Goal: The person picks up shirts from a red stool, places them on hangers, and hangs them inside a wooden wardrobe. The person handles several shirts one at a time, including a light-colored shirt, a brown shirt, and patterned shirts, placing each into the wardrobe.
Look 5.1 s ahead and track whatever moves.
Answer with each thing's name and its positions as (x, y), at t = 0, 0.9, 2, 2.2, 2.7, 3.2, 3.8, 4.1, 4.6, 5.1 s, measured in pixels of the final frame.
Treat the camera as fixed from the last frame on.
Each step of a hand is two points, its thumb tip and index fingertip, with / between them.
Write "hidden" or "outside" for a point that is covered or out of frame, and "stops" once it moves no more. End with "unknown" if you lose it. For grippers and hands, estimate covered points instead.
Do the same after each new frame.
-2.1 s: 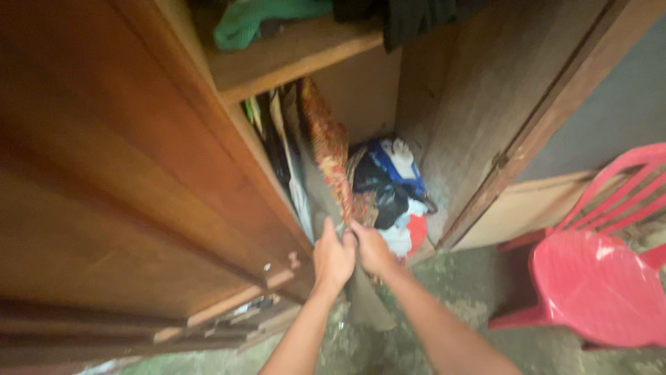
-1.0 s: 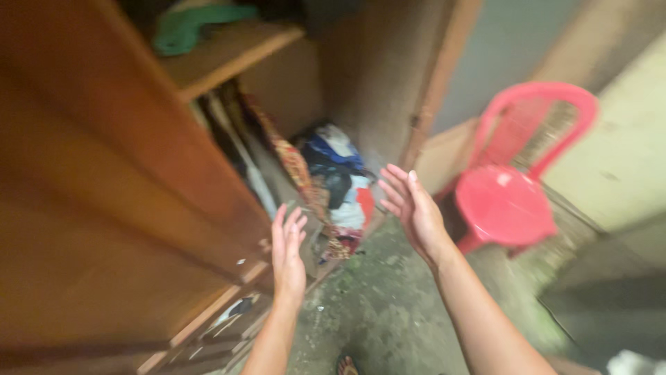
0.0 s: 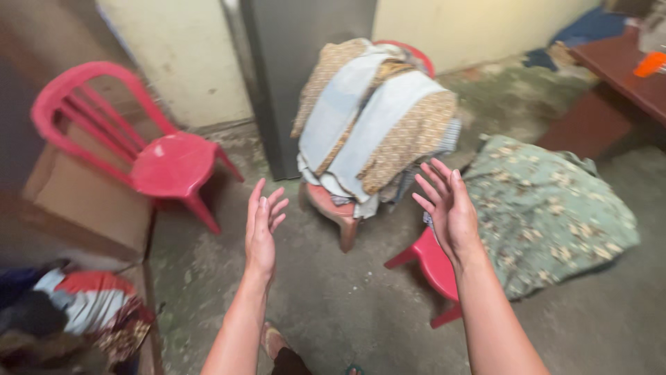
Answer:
left hand: (261, 199)/(262, 179) (483, 144)/(484, 133) (551, 153)/(549, 147) (577, 158)/(571, 150) (544, 172)/(526, 160) (501, 162)/(489, 150) (470, 164)/(463, 152) (426, 172)/(420, 159) (337, 171)/(331, 157) (326, 135)/(321, 126)
right hand: (458, 172)/(433, 161) outside outside outside outside outside/(651, 167) (664, 175)/(629, 167) (615, 160)/(586, 156) (499, 123)/(478, 122) (466, 107)/(451, 104)

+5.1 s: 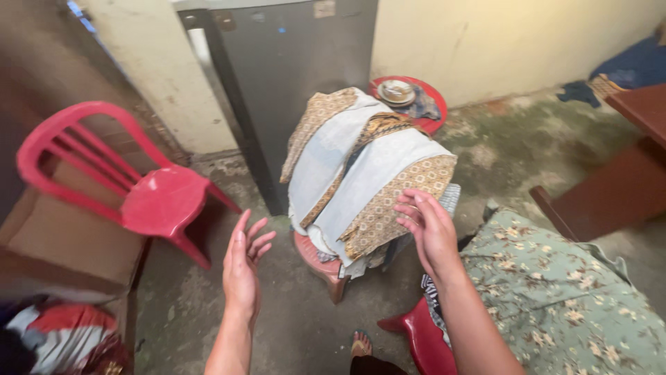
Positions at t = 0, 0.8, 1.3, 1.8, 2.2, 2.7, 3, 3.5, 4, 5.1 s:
green floral shirt on wire hanger: (557, 302) (557, 302) (557, 302) (557, 302) (557, 302) (581, 309) (593, 313) (583, 310) outside (493, 266)
left hand: (239, 233)/(247, 212) (384, 193)/(400, 186) (498, 238)/(511, 229) (632, 308)/(619, 289) (641, 325)/(608, 301) (644, 324)/(610, 303) (653, 323)/(615, 294) (664, 339)/(625, 306) outside (502, 223)/(491, 208)
right hand: (421, 200)/(407, 192) (603, 328)/(589, 309) outside outside (636, 317)/(612, 325) (640, 313)/(635, 308) (656, 302)/(659, 304) (635, 289)/(625, 285) outside outside

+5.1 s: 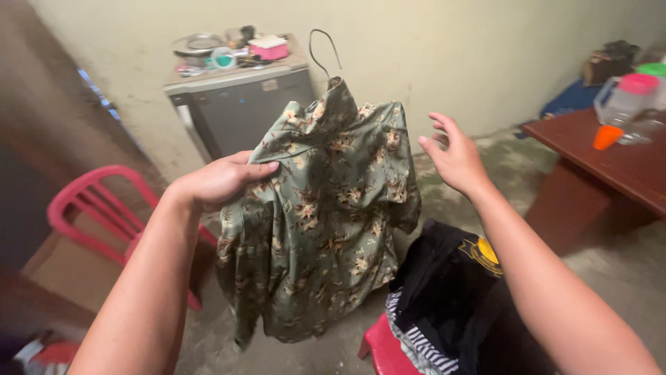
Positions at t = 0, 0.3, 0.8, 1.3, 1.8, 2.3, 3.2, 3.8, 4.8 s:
green floral shirt on wire hanger: (323, 214) (280, 224) (227, 291) (221, 281) (156, 242) (90, 261) outside outside outside
left hand: (276, 164)/(291, 166) (224, 205)/(239, 202) (159, 265)/(172, 245) (177, 233)/(166, 224) (25, 253)/outside outside outside outside outside
right hand: (421, 141)/(434, 114) (334, 143)/(324, 115) (241, 163)/(239, 161) (141, 209)/(159, 221) (117, 187)/(122, 194) (60, 193)/(54, 192) outside outside outside

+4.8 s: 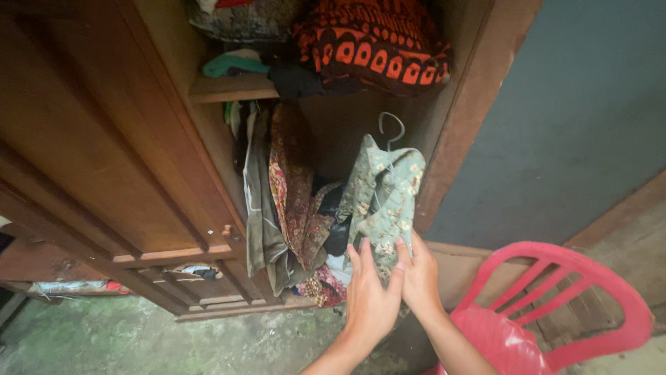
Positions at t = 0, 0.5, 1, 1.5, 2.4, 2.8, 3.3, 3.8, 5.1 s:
green floral shirt on wire hanger: (385, 214) (381, 198) (366, 181) (346, 188) (369, 177) (365, 157) (374, 163) (365, 188) (359, 192)
left hand: (400, 266)/(359, 242) (410, 203)/(390, 184) (384, 164)/(378, 147) (366, 135)/(369, 129) (393, 170)/(387, 162) (385, 176)/(377, 168) (375, 170)/(368, 159) (365, 148)/(363, 146) (364, 145)/(358, 139)
right hand: (400, 240)/(396, 225) (391, 212)/(399, 183) (373, 174)/(384, 149) (357, 143)/(363, 138) (381, 176)/(392, 159) (388, 176)/(392, 166) (385, 185)/(398, 176) (379, 180)/(380, 186) (371, 161)/(376, 162)

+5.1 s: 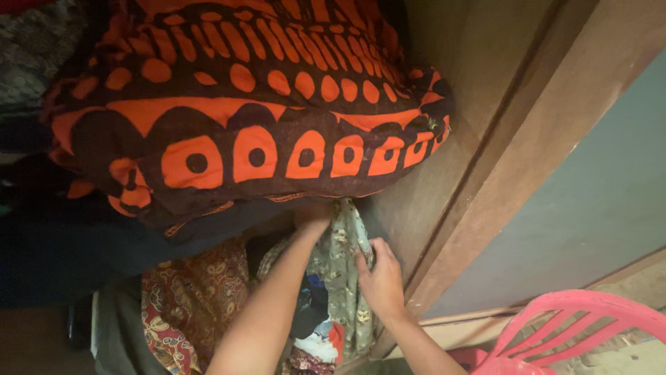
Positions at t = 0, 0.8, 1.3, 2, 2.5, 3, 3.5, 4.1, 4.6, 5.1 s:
green floral shirt on wire hanger: (343, 271) (365, 248) (365, 248) (365, 248) (365, 248) (365, 248) hidden hidden hidden hidden
left hand: (336, 194)/(325, 183) (363, 308)/(355, 283) outside outside outside unknown
right hand: (359, 250)/(366, 248) (406, 284)/(404, 262) outside/(445, 373) outside unknown

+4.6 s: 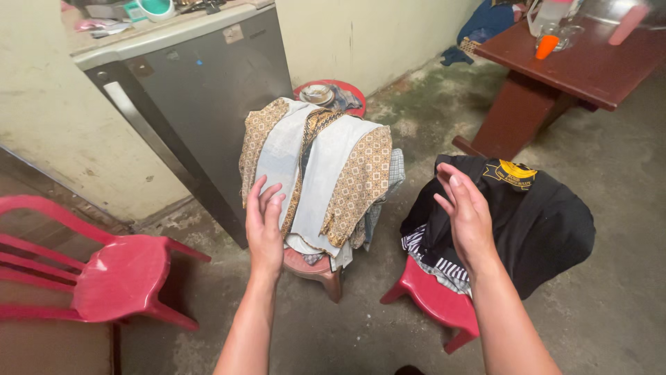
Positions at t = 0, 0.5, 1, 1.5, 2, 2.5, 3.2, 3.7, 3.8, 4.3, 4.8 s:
white shirt with brown batik sleeves on hanger: (315, 172) (315, 172) (315, 172) (315, 172) (321, 168) (323, 173) (319, 128) (315, 122) (309, 124) (262, 149) (212, 217)
left hand: (276, 198)/(265, 177) (330, 142)/(316, 129) (325, 113)/(313, 107) (311, 103)/(300, 96) (311, 110)/(304, 109) (311, 114)/(308, 110) (290, 62)/(290, 61) (246, 60)/(242, 58) (231, 66)/(225, 61) (140, 95)/(132, 90) (67, 182)/(58, 178)
right hand: (457, 178)/(443, 165) (469, 131)/(456, 126) (433, 100)/(424, 100) (371, 104)/(378, 108) (366, 127)/(381, 132) (375, 134)/(386, 139) (375, 82)/(382, 88) (365, 66)/(372, 69) (359, 61)/(365, 61) (315, 48)/(318, 43) (276, 103)/(288, 93)

